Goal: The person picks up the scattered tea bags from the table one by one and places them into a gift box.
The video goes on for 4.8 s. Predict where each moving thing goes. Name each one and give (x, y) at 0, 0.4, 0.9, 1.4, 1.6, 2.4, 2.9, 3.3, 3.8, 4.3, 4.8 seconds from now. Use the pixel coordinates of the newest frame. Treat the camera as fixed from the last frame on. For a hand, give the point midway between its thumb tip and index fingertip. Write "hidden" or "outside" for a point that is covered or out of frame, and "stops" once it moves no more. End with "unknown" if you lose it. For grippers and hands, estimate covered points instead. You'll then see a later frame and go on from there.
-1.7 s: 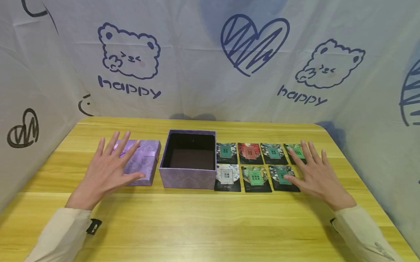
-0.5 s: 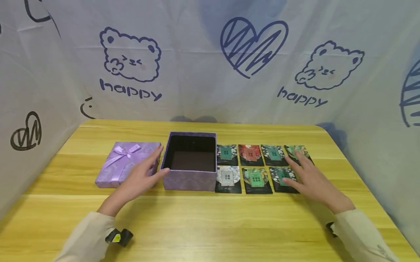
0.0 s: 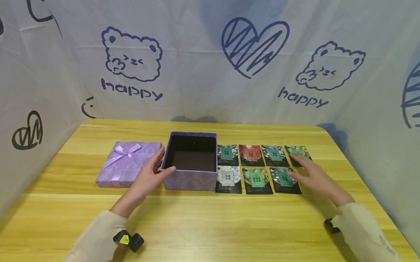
light green tea bag: (299, 154) (299, 154) (299, 154) (299, 155) (299, 155) (300, 154) (298, 151) (286, 150) (272, 148) (259, 147) (249, 144)
right hand: (283, 162) (288, 159) (292, 154) (292, 155) (293, 155) (294, 154) (293, 151) (282, 150) (269, 146) (257, 146) (246, 143)

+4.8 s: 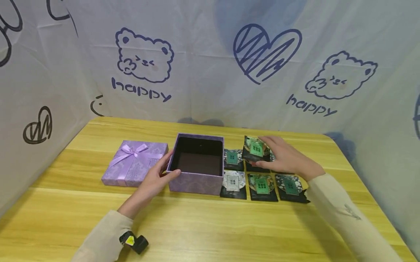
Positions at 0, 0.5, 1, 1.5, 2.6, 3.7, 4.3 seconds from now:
light green tea bag: (256, 150) (245, 145) (228, 142) (209, 142) (191, 151) (190, 167) (190, 167)
right hand: (253, 149) (244, 144) (226, 141) (208, 141) (192, 149) (191, 152) (202, 150)

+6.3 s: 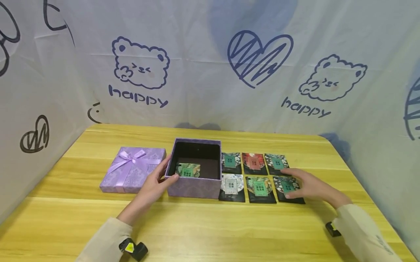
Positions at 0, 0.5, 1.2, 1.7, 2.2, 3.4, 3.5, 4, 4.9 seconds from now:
teal tea bag: (288, 188) (288, 188) (288, 190) (288, 189) (287, 188) (269, 180) (267, 179) (253, 164) (222, 149)
right hand: (277, 180) (283, 186) (283, 188) (283, 187) (283, 186) (267, 178) (265, 176) (251, 162) (221, 148)

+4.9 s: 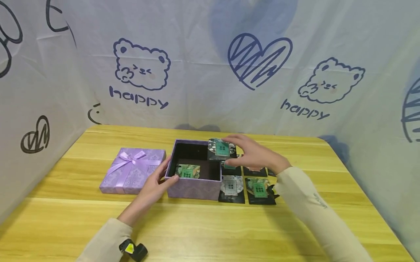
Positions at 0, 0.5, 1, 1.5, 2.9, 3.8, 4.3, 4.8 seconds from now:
teal tea bag: (222, 150) (208, 151) (199, 155) (192, 155) (193, 172) stops
right hand: (221, 149) (208, 150) (199, 154) (193, 154) (188, 160) (204, 151) (223, 148) (240, 152)

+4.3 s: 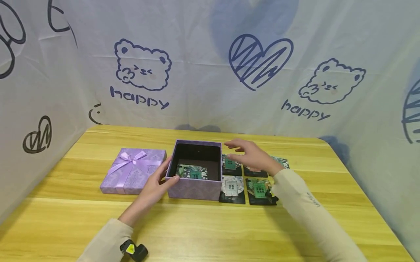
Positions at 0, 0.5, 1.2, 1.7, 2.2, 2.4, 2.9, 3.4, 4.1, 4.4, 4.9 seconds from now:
teal tea bag: (282, 163) (282, 163) (282, 163) (282, 163) (278, 167) (279, 167) (278, 168) (279, 167) (271, 165) (263, 165) (254, 165)
right hand: (223, 148) (240, 152) (259, 158) (267, 162) (272, 164) (273, 165) (273, 166) (272, 165) (265, 163) (259, 161) (251, 161)

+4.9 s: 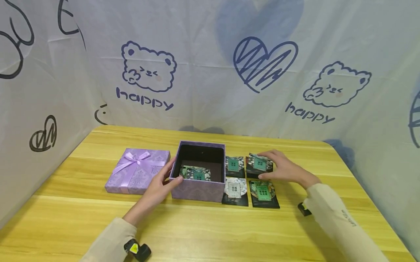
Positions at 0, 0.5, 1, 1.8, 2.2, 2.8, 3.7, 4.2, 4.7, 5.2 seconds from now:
teal tea bag: (260, 164) (255, 159) (247, 154) (223, 155) (212, 157) (202, 160) (198, 166) (196, 172) stops
right hand: (254, 163) (250, 159) (243, 154) (219, 154) (209, 156) (200, 159) (196, 162) (198, 158) (211, 151) (230, 159)

